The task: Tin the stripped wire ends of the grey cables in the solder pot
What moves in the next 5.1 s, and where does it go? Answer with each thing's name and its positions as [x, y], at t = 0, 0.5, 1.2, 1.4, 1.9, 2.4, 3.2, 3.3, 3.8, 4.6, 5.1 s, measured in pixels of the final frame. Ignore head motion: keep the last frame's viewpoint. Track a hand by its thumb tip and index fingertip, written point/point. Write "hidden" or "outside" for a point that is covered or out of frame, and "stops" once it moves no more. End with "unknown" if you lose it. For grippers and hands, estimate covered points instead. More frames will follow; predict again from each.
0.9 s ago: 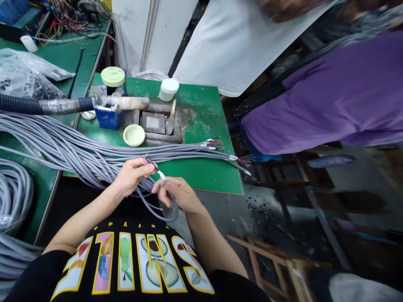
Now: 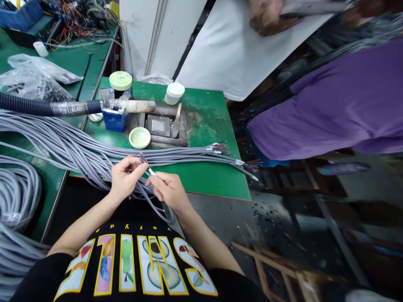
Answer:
grey cable with stripped ends: [162, 201] [164, 196] [183, 177] [183, 171] [179, 168] [192, 155] [186, 161] [183, 161] [182, 163] [177, 170] [175, 178]
left hand: [148, 164]/[145, 168] [149, 169]/[145, 173] [144, 161]/[144, 164] [144, 162]/[145, 165] [145, 163]/[145, 166] [144, 162]/[145, 165] [146, 162]/[146, 166] [145, 162]/[146, 166] [145, 163]/[146, 167] [142, 149]/[142, 149] [142, 137]/[139, 144]
right hand: [148, 175]/[149, 188] [151, 167]/[152, 180] [150, 135]/[160, 144] [143, 134]/[153, 140] [142, 136]/[151, 139] [167, 122]/[170, 127] [148, 128]/[158, 132] [144, 129]/[156, 132] [140, 136]/[149, 137] [140, 134]/[152, 140] [139, 138]/[147, 147]

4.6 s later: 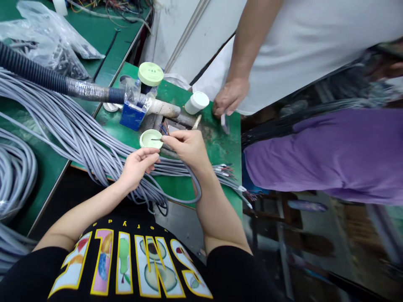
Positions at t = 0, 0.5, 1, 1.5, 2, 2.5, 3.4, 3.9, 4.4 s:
grey cable with stripped ends: [198, 189] [194, 196] [203, 176] [198, 169] [210, 196] [204, 221] [169, 234] [164, 226] [174, 222]
left hand: [161, 155]/[158, 153] [163, 142]/[157, 148] [161, 164]/[162, 164] [161, 165]/[162, 166] [170, 166]/[169, 159] [177, 169]/[173, 166] [176, 205]/[174, 211] [171, 193]/[166, 197] [180, 198]/[174, 200]
right hand: [163, 138]/[174, 148] [164, 143]/[168, 154] [188, 128]/[192, 138] [183, 129]/[181, 132] [186, 149]/[187, 163] [184, 179]/[176, 165] [182, 187]/[172, 184] [194, 159]/[193, 167] [171, 170]/[170, 177]

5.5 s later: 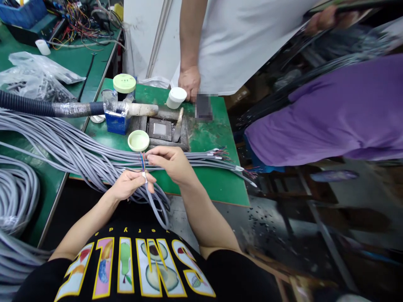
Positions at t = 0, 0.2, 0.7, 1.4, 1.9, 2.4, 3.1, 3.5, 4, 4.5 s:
grey cable with stripped ends: [154, 208] [153, 208] [151, 206] [197, 171] [181, 150] [174, 153] [197, 130] [191, 128] [202, 133] [185, 202]
left hand: [146, 179]/[155, 183] [145, 180]/[155, 184] [138, 172]/[146, 175] [147, 169]/[149, 163] [149, 174]/[150, 171] [149, 173]/[151, 171] [146, 170]/[148, 163] [147, 170]/[148, 163] [146, 169]/[148, 164] [169, 176]/[172, 180]
right hand: [146, 158]/[144, 160] [142, 159]/[140, 159] [146, 158]/[147, 159] [164, 147]/[154, 141] [144, 131]/[141, 135] [138, 136]/[134, 139] [175, 115]/[172, 117] [174, 113]/[171, 115] [180, 118]/[174, 119] [183, 191]/[172, 183]

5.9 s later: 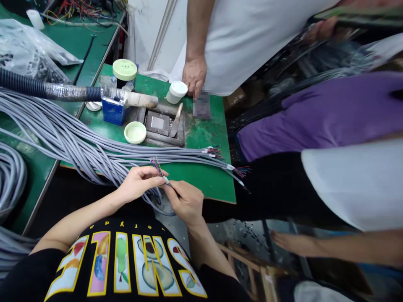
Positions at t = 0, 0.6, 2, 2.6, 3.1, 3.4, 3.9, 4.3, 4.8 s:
grey cable with stripped ends: [175, 193] [173, 194] [203, 172] [215, 160] stops
grey cable with stripped ends: hidden hidden [168, 208] [191, 193] [182, 191] [189, 192] [187, 191] [191, 192] [193, 188]
left hand: [169, 180]/[166, 178] [172, 177]/[161, 183] [172, 173]/[169, 174] [184, 187]/[184, 179] [186, 184]/[176, 186] [185, 182]/[176, 180] [178, 171]/[169, 169] [182, 176]/[169, 175] [179, 177]/[169, 177]
right hand: [163, 184]/[161, 193] [163, 186]/[169, 201] [185, 179]/[178, 172] [189, 200]/[180, 204] [176, 191]/[172, 199] [177, 185]/[172, 192] [175, 184]/[170, 190] [177, 181]/[170, 177] [179, 179]/[172, 178]

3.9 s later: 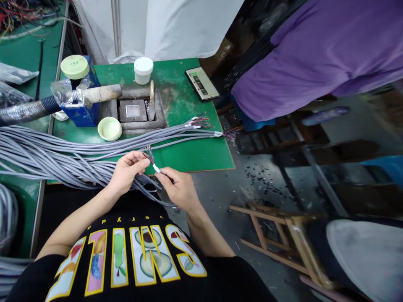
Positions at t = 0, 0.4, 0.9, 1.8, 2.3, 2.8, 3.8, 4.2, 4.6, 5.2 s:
grey cable with stripped ends: [167, 178] [170, 178] [169, 175] [152, 157] [164, 171] [161, 171] [172, 164] stops
left hand: [152, 161]/[146, 161] [156, 165]/[147, 168] [153, 168]/[147, 169] [131, 161]/[130, 160] [132, 162]/[132, 164] stops
right hand: [157, 174]/[155, 181] [156, 171]/[151, 168] [155, 169]/[148, 170] [133, 153]/[131, 158] [114, 125]/[118, 129] [111, 129]/[112, 129] [140, 108]/[138, 105] [136, 109]/[137, 104] [140, 107]/[140, 107] [139, 108]/[139, 108]

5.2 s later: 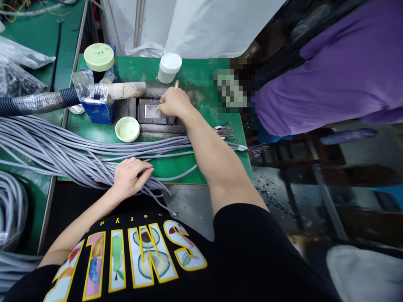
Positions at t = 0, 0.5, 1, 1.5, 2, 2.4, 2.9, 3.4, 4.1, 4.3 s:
grey cable with stripped ends: [188, 172] [167, 158] [156, 165] [163, 178] [173, 212] [170, 208] [170, 203] [164, 205] [172, 212] [215, 178]
left hand: [153, 168]/[152, 169] [150, 159]/[143, 148] [137, 153]/[135, 152] [149, 163]/[147, 151] [157, 180]/[159, 187] [161, 184]/[164, 185] [160, 182]/[160, 184] [155, 176]/[158, 178] [139, 166]/[146, 173] [141, 169]/[144, 177]
right hand: [159, 107]/[158, 106] [144, 145]/[155, 153] [147, 160]/[143, 158] [152, 168]/[150, 151] [148, 167]/[151, 173] [154, 161]/[162, 174] [161, 160]/[165, 170] [161, 164]/[161, 173] [145, 186]/[134, 184] [157, 156]/[146, 147]

